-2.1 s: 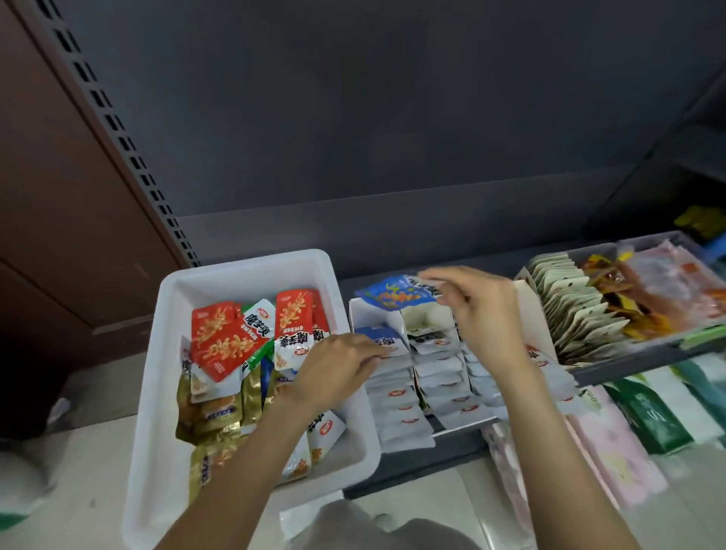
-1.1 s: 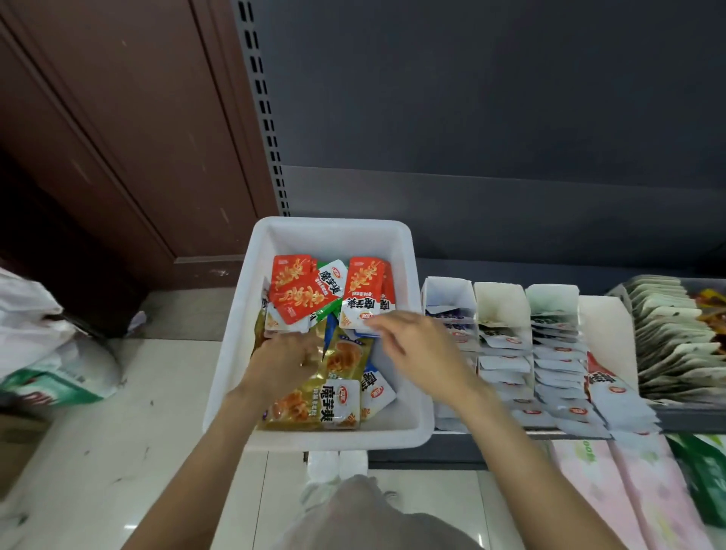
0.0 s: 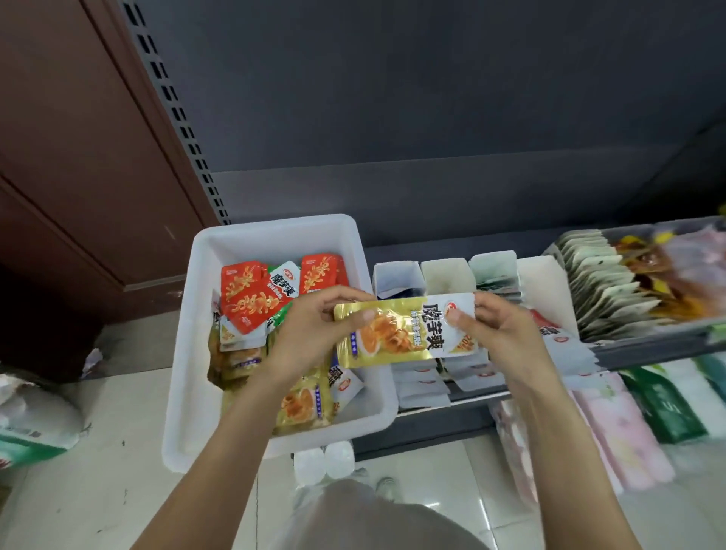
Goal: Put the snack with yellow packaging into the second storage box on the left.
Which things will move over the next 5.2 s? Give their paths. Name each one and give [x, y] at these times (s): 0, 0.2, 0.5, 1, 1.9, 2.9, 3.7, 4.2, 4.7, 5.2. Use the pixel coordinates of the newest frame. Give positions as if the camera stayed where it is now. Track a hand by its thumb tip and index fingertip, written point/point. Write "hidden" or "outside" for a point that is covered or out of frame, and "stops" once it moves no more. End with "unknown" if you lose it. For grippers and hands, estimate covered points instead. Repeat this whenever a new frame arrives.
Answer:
yellow snack packet: [405, 330] [465, 316] [551, 277] [452, 301] [454, 299] hidden hidden hidden hidden hidden
yellow snack packet: [302, 405] [302, 405] [302, 405] [302, 405] [293, 405] [423, 295] [452, 294] stops
yellow snack packet: [312, 359] [312, 359] [312, 359] [312, 359] [312, 359] [312, 359] [312, 359] [312, 359] [303, 374] [285, 361]
left hand: [376, 313]/[376, 299] [421, 293]/[424, 284] [463, 320]/[456, 285] [433, 341]/[451, 333] [291, 388]/[292, 354] [410, 308]/[415, 282] [439, 316]/[451, 303] [341, 296]/[332, 290] [304, 374]/[283, 360] [270, 337]/[263, 328]
right hand: [446, 312]/[445, 301] [505, 319]/[505, 305] [594, 293]/[588, 286] [474, 310]/[451, 306] [316, 385]/[317, 370] [434, 291]/[464, 212] [472, 292]/[458, 288] [420, 287]/[402, 279] [330, 356]/[292, 338] [293, 349]/[296, 347]

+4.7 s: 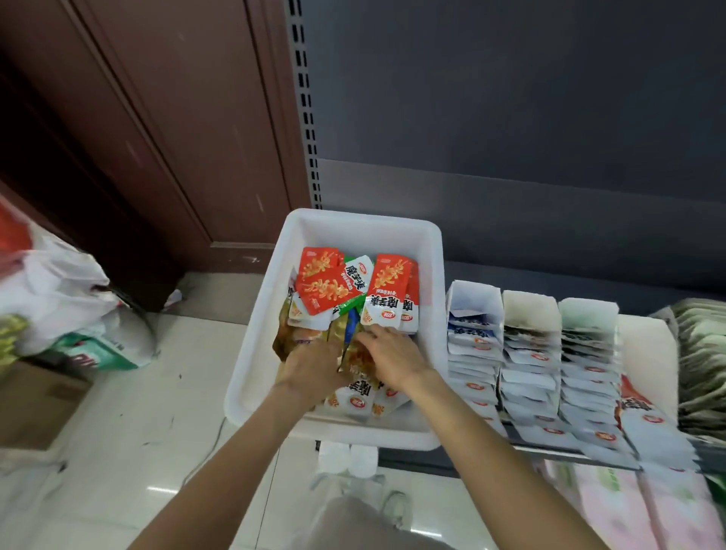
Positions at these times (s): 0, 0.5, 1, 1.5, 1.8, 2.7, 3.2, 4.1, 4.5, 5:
yellow snack packet: [355, 369] [346, 352] [428, 320] [658, 290] [538, 314] [529, 325] [529, 325] hidden hidden hidden
yellow snack packet: hidden hidden hidden [348, 340] [348, 340] [334, 341] [374, 323] [653, 278] [569, 294] [526, 313]
left hand: [356, 369]/[339, 349] [337, 326]/[333, 315] [401, 307]/[409, 298] [526, 350]/[530, 339] [518, 354]/[527, 349] [319, 353]/[324, 327] [352, 307]/[354, 307] [541, 283]/[541, 263] [531, 338]/[534, 333] [498, 315]/[500, 306]
right hand: [384, 359]/[352, 330] [355, 343]/[358, 341] [444, 310]/[475, 268] [708, 290]/outside [562, 306]/[558, 302] [343, 336]/[350, 339] [392, 324]/[388, 319] [702, 282]/[704, 278] [616, 283]/[613, 280] [555, 309]/[541, 290]

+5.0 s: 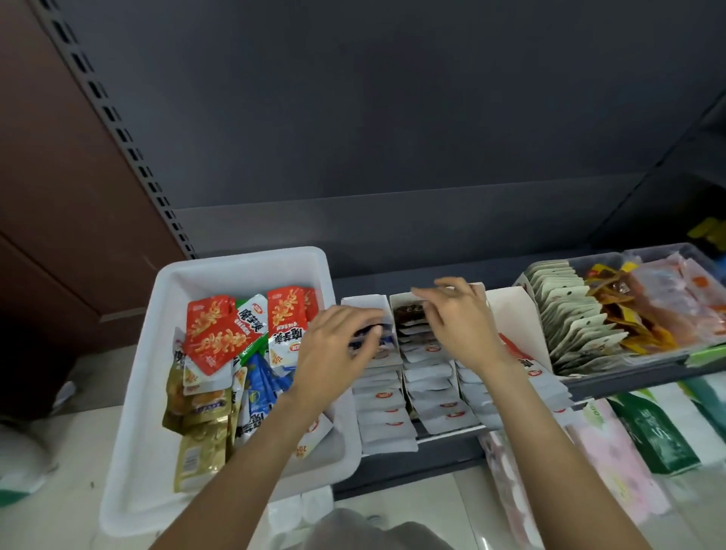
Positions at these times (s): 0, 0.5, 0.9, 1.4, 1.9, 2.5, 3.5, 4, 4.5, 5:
yellow snack packet: [236, 406] [236, 406] [226, 424] [261, 377] [350, 348] [493, 255] [411, 304] stops
yellow snack packet: hidden hidden hidden hidden hidden [242, 395] [232, 412] [227, 419] [261, 413] [243, 372]
left hand: [376, 324]/[380, 314] [226, 418]/[214, 389] [220, 419]/[219, 406] [235, 384]/[240, 386] [339, 381]/[341, 352] [426, 323]/[426, 302] [257, 382]/[236, 366] [234, 444]/[220, 397] [229, 436]/[227, 390] [241, 371]/[224, 344]
right hand: [431, 303]/[416, 288] [247, 393]/[237, 385] [223, 395]/[240, 380] [286, 378]/[272, 381] [361, 340]/[370, 284] [532, 254]/[527, 246] [312, 351]/[296, 341] [229, 389]/[244, 374] [274, 374]/[278, 363] [262, 340]/[271, 335]

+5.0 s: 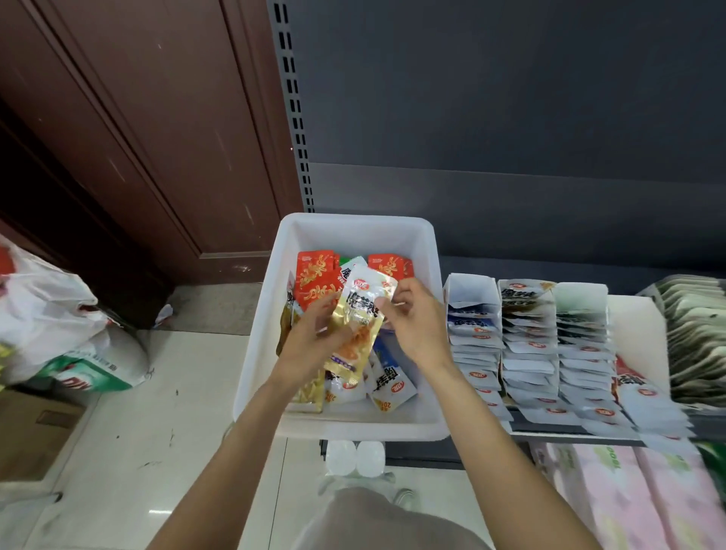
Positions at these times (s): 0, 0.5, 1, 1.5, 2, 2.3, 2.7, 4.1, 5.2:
yellow snack packet: [358, 321] [516, 303] [624, 267] [520, 291] [527, 283] [527, 283] [527, 283] hidden hidden
yellow snack packet: [305, 344] [305, 344] [305, 344] [305, 344] [305, 344] [305, 344] [323, 340] [635, 258] [528, 284]
left hand: [357, 320]/[340, 293] [484, 297]/[490, 286] [527, 322]/[527, 300] [521, 327]/[527, 300] [320, 313]/[322, 304] [289, 333]/[284, 312] [296, 320]/[292, 292] [521, 312]/[531, 283] [340, 327]/[338, 308]
right hand: [377, 296]/[386, 293] [562, 303]/[561, 289] [679, 275]/[678, 264] [535, 282]/[522, 285] [411, 313]/[394, 298] [315, 336]/[301, 307] [331, 341]/[326, 310] [686, 260]/[683, 252] [394, 320]/[382, 314]

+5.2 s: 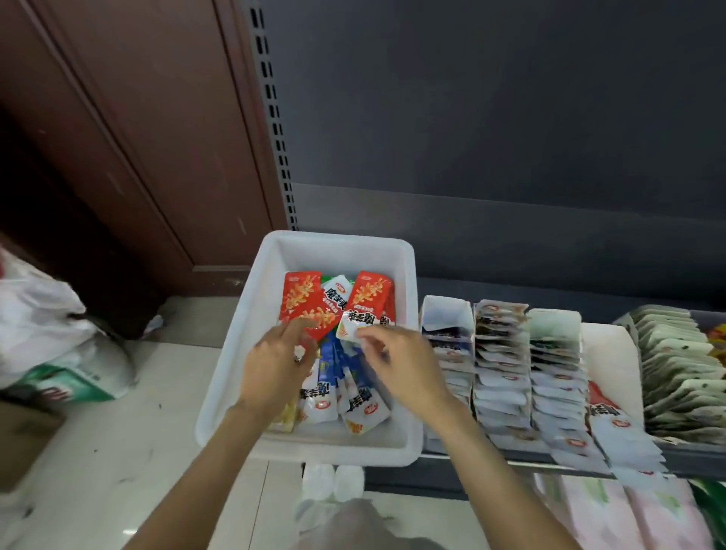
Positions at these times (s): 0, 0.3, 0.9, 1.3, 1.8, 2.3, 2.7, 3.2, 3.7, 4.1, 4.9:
yellow snack packet: [285, 413] [298, 383] [298, 359] [359, 352] [586, 283] [495, 311] [497, 311] [499, 310] [499, 310] [499, 310] hidden
yellow snack packet: hidden hidden hidden hidden [308, 359] [308, 359] [308, 359] [305, 358] [335, 350] [377, 343] [610, 273]
left hand: [313, 345]/[312, 326] [310, 387]/[284, 354] [280, 355]/[293, 332] [339, 343]/[348, 328] [501, 328]/[497, 282] [491, 347]/[506, 317] [455, 332]/[464, 313] [311, 386]/[283, 350] [313, 356]/[307, 325] [372, 350]/[374, 341] [510, 332]/[509, 303]
right hand: [364, 340]/[354, 333] [326, 369]/[313, 354] [338, 339]/[337, 323] [379, 338]/[381, 325] [634, 298]/[631, 289] [510, 295]/[496, 292] [493, 301]/[482, 280] [324, 363]/[323, 359] [346, 353]/[354, 338] [412, 313]/[405, 319] [651, 284]/[656, 280]

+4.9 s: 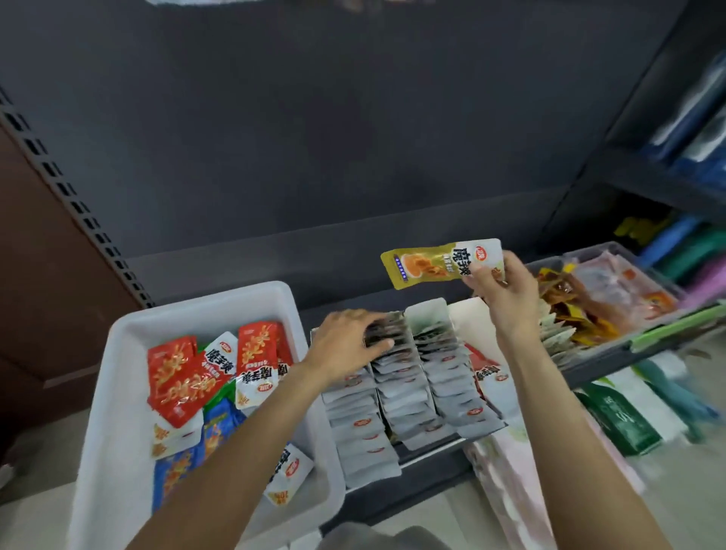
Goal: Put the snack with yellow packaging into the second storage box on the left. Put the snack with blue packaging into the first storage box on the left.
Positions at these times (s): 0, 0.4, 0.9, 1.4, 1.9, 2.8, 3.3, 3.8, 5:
yellow snack packet: [442, 263] [394, 303] [374, 315] stops
blue snack packet: [218, 431] [218, 431] [218, 431] [214, 451] [216, 443] [374, 307] [336, 355] [329, 366] hidden
blue snack packet: hidden hidden hidden hidden hidden [201, 454] [201, 454] [201, 454] [274, 383]
left hand: [391, 338]/[385, 311] [391, 344]/[390, 317] [379, 346]/[376, 321] [221, 455]/[209, 422] [216, 468]/[202, 424] [328, 352]/[321, 330] [327, 378]/[335, 364] [249, 406]/[251, 397] [284, 394]/[292, 383]
right hand: [473, 262]/[474, 258] [402, 294]/[399, 291] [379, 308]/[374, 307] [246, 435]/[243, 428] [246, 432]/[246, 427] [418, 298]/[414, 300] [353, 335]/[347, 339] [308, 370]/[297, 362] [309, 351]/[309, 345]

